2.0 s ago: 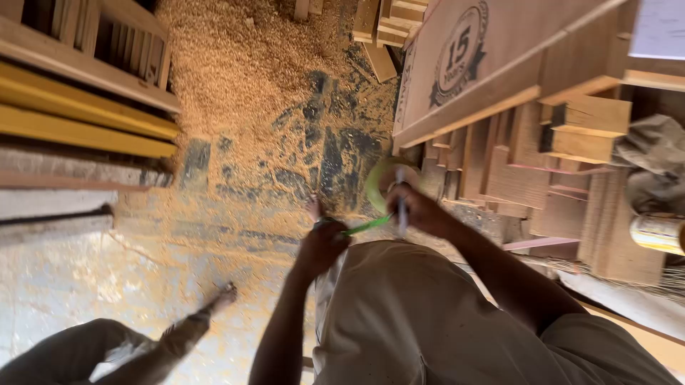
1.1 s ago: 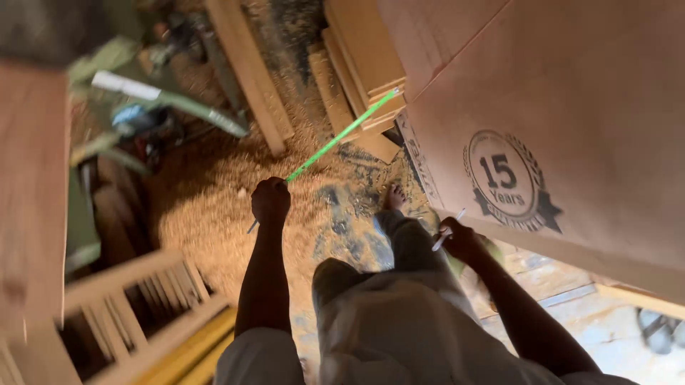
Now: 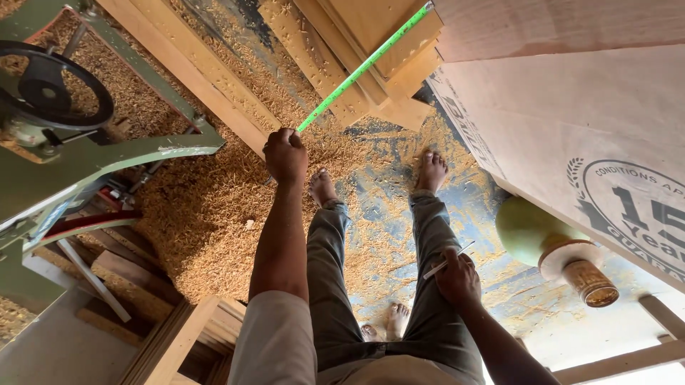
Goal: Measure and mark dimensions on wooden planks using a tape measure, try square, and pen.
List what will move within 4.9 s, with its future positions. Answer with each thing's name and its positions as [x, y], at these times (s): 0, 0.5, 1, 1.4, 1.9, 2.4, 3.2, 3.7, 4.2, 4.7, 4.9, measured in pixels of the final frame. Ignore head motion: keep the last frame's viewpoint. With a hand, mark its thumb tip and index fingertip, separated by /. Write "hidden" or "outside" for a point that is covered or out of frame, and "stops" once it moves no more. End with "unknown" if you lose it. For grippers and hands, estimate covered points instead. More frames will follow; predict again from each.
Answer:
green tape measure: [355, 75] [356, 74] [340, 64] [358, 82] [352, 68] [344, 74] [320, 122] [305, 118] [307, 112] [305, 110] [313, 115]
white ballpoint pen: [447, 261] [448, 262] [417, 86] [415, 155] [448, 264] [449, 268] [454, 268] [464, 269] [473, 271] [469, 271] [462, 266]
left hand: [294, 132]/[292, 135] [294, 132]/[293, 133] [282, 142]/[281, 143] [292, 141]/[291, 143] [290, 131]/[290, 135] [287, 128]/[285, 130] [275, 158]/[274, 158] [267, 148]/[266, 149] [269, 141]/[264, 144] [267, 141]/[266, 145] [279, 154]/[278, 159]
right hand: [434, 263]/[444, 255] [435, 265]/[444, 256] [403, 87]/[418, 75] [402, 160]/[409, 144] [435, 271]/[444, 257] [435, 272]/[446, 263] [441, 269]/[450, 262] [450, 271]/[459, 261] [458, 273]/[468, 263] [455, 272]/[465, 263] [451, 270]/[463, 257]

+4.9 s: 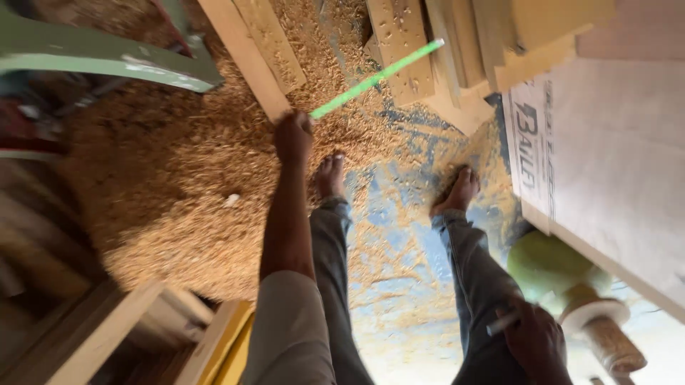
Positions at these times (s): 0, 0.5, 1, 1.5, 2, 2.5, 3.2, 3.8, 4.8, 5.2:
green tape measure: [368, 83] [446, 282] [528, 383] outside outside outside outside outside outside outside
white ballpoint pen: [516, 314] [460, 371] outside outside outside outside outside outside outside outside
left hand: [309, 121]/[304, 127] [369, 308]/[354, 300] outside/[526, 374] outside outside outside outside outside outside outside
right hand: [502, 316]/[517, 304] [458, 377]/[485, 357] outside outside outside outside outside outside outside outside

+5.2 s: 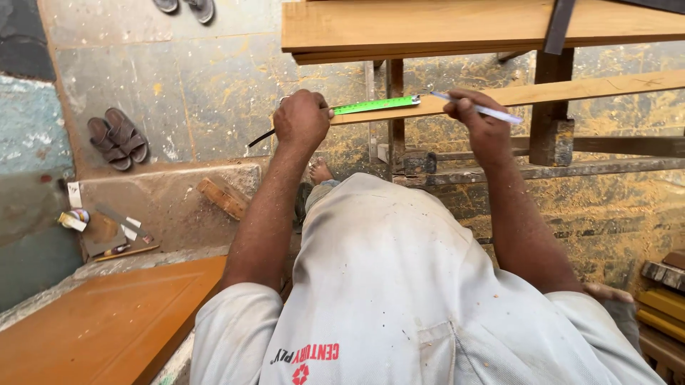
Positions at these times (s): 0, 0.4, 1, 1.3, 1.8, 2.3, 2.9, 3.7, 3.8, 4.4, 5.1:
white ballpoint pen: [477, 108] [466, 116] [466, 115] [474, 115] [428, 106] [429, 106] [431, 104] [465, 105] [474, 97] [440, 128] [399, 119]
right hand: [462, 101]/[454, 93] [440, 109]/[438, 105] [438, 110]/[436, 107] [446, 106]/[441, 104] [412, 106]/[417, 97] [412, 105]/[416, 98] [414, 105]/[418, 97] [442, 83]/[445, 66] [456, 82]/[451, 65] [408, 123]/[405, 122] [372, 118]/[370, 115]

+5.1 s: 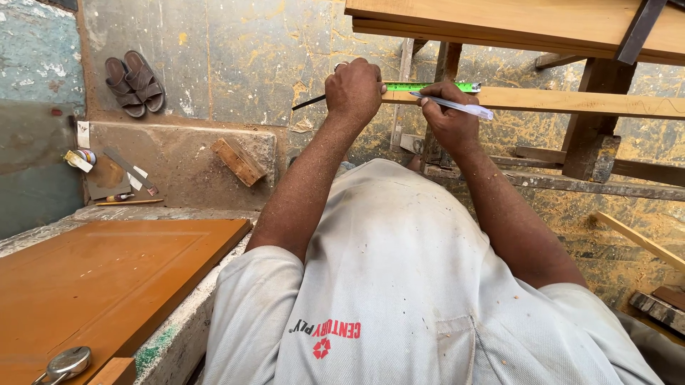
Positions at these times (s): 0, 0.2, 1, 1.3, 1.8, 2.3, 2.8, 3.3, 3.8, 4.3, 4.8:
green tape measure: [415, 87] [415, 87] [416, 86] [415, 87] [443, 85] [469, 89] [480, 87] [477, 88] [476, 88] [475, 88] [399, 33]
white ballpoint pen: [454, 105] [454, 104] [452, 104] [465, 102] [505, 99] [555, 97] [558, 92] [540, 107] [521, 105] [519, 105] [532, 145]
left hand: [385, 88]/[374, 87] [386, 88]/[374, 88] [385, 89]/[373, 89] [385, 88]/[373, 88] [412, 86]/[400, 85] [415, 88]/[405, 87] [410, 86]/[404, 87] [410, 88]/[405, 88] [410, 87]/[405, 87] [409, 87]/[405, 87] [360, 61]/[355, 62]
right hand: [426, 99]/[424, 96] [426, 98]/[424, 96] [424, 100]/[423, 97] [435, 94]/[431, 93] [483, 87]/[488, 90] [530, 97]/[542, 94] [536, 90]/[554, 74] [508, 96]/[502, 92] [489, 99]/[489, 97] [491, 100]/[489, 98] [501, 140]/[496, 136]

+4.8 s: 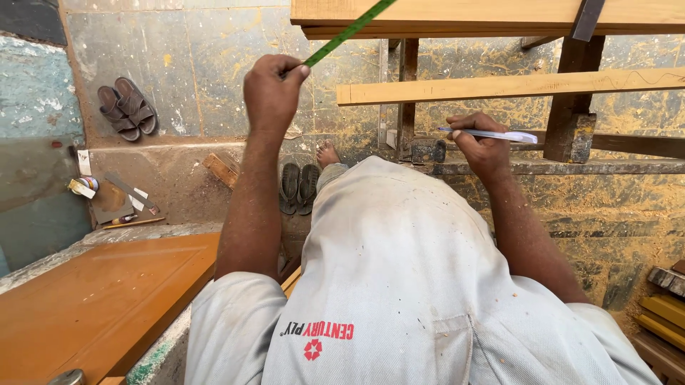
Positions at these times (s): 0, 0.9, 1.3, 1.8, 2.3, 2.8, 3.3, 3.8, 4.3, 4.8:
green tape measure: [340, 38] [518, 124] [633, 133] outside outside outside outside outside stops
white ballpoint pen: [490, 134] [599, 163] outside outside outside outside outside outside outside outside
left hand: [306, 70]/[302, 71] [450, 120]/[444, 118] [569, 128]/[557, 125] outside outside outside outside outside stops
right hand: [460, 132]/[455, 129] [588, 143]/[596, 129] outside outside outside outside outside outside outside outside

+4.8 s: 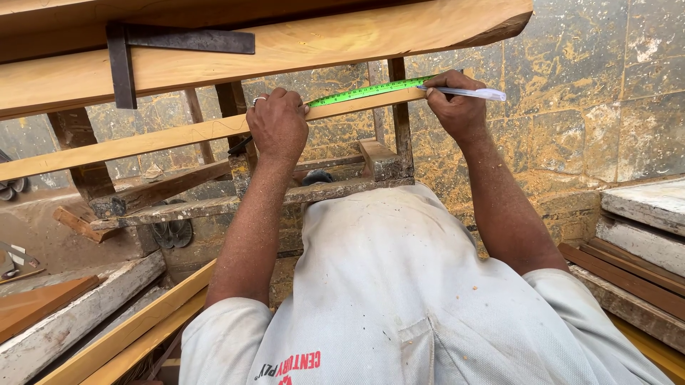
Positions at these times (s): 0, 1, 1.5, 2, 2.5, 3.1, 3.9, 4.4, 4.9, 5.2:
green tape measure: [375, 90] [378, 89] [421, 82] [438, 77] [464, 74] [475, 72] stops
white ballpoint pen: [463, 92] [470, 102] [478, 146] [496, 144] [499, 141] [497, 141] [511, 132] [516, 122] [515, 121] [514, 112]
left hand: [305, 108]/[296, 109] [305, 108]/[297, 108] [350, 100]/[340, 101] [364, 95]/[353, 94] [390, 90]/[378, 89] [404, 89]/[392, 86] stops
right hand: [432, 89]/[429, 84] [437, 101]/[433, 100] [449, 146]/[445, 144] [465, 143]/[462, 140] [466, 139]/[463, 136] [465, 138]/[463, 135] [477, 129]/[474, 125] [481, 114]/[479, 110] [482, 111]/[480, 107] [482, 103]/[480, 99]

